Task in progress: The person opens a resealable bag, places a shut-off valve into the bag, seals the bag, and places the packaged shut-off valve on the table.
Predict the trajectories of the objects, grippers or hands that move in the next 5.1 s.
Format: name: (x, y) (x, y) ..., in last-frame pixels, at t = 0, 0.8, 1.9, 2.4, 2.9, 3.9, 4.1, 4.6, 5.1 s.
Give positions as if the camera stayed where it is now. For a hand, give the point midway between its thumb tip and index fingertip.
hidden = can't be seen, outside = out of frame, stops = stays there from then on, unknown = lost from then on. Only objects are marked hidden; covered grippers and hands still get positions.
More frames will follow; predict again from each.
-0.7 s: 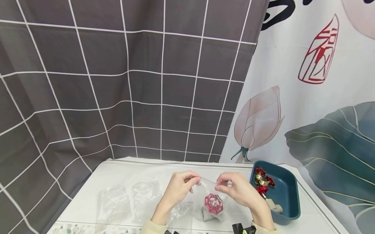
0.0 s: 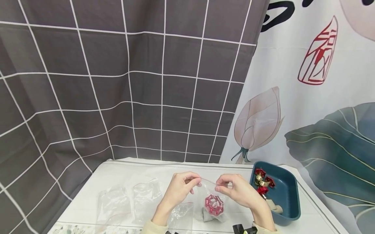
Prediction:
clear zip bag containing silver valve with red handwheel: (213, 204) (213, 204) (214, 204) (213, 204) (214, 203) (213, 200) (210, 196) (220, 179) (223, 179)
left hand: (203, 181) (203, 181) (203, 181) (202, 180) (201, 179) (213, 200) (211, 196) (222, 174) (225, 174)
right hand: (218, 191) (223, 190) (231, 192) (234, 191) (232, 188) (226, 196) (221, 198) (228, 175) (231, 177)

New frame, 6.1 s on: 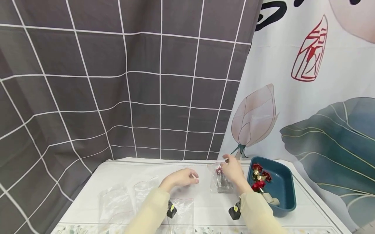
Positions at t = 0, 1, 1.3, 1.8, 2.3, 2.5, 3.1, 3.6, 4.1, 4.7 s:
small clear zip bag: (182, 215) (182, 215) (186, 206) (191, 199) (191, 196) (193, 197) (197, 197) (192, 197) (194, 197) (193, 201)
left hand: (201, 181) (184, 202) (187, 197) (191, 190) (189, 188) (187, 190) (192, 196) (195, 186) (197, 197) (197, 195)
right hand: (225, 161) (196, 185) (194, 190) (194, 194) (197, 187) (201, 186) (209, 184) (207, 186) (208, 185) (224, 176)

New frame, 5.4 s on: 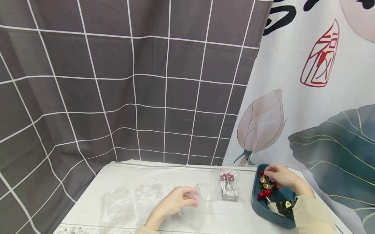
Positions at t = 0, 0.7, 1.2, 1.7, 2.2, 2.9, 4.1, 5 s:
brass valve with red handwheel: (270, 186) (271, 186) (271, 188) (270, 183) (268, 175) (241, 171) (211, 188) (201, 194)
left hand: (201, 201) (202, 203) (202, 202) (200, 201) (200, 199) (201, 199) (206, 200) (210, 198)
right hand: (267, 174) (276, 183) (276, 187) (274, 180) (271, 172) (246, 164) (213, 184) (202, 187)

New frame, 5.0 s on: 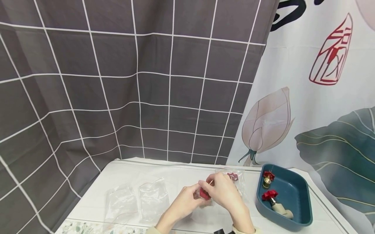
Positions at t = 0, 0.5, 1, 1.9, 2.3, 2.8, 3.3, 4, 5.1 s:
brass valve with red handwheel: (204, 194) (205, 199) (204, 202) (203, 209) stops
left hand: (213, 198) (211, 194) (209, 197) (199, 192) (197, 192) (197, 190) (197, 189) (199, 191) (198, 192)
right hand: (205, 186) (212, 183) (215, 194) (219, 194) (210, 187) (202, 189) (204, 188) (200, 191) (204, 194)

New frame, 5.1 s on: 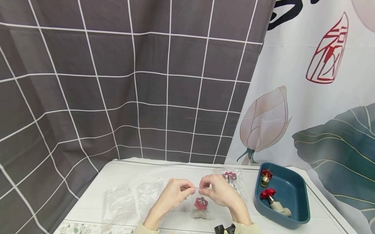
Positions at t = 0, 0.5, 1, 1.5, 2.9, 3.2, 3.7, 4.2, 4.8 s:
small clear zip bag: (202, 205) (202, 205) (202, 205) (202, 205) (202, 204) (202, 205) (203, 204) (203, 201) (201, 195)
left hand: (197, 192) (198, 191) (197, 192) (196, 192) (196, 192) (196, 192) (197, 191) (204, 203) (202, 193)
right hand: (203, 193) (205, 194) (206, 195) (209, 195) (218, 195) (219, 195) (222, 196) (218, 196) (209, 195)

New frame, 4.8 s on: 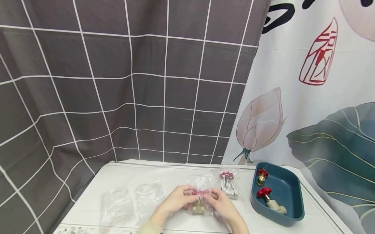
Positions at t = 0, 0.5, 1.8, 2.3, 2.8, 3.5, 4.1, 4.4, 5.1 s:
small clear zip bag: (199, 195) (196, 171) (197, 180) stops
brass valve with red handwheel: (199, 202) (196, 177) (196, 183) stops
crinkled clear zip bag: (150, 201) (150, 201) (150, 201) (150, 201) (150, 201) (150, 204) (159, 205) (165, 203) (184, 198)
left hand: (200, 193) (198, 171) (199, 178) (184, 168) (143, 176) (142, 198) (157, 190) (166, 188) (181, 182)
right hand: (206, 195) (203, 172) (205, 178) (208, 170) (191, 170) (168, 183) (175, 177) (182, 179) (197, 183)

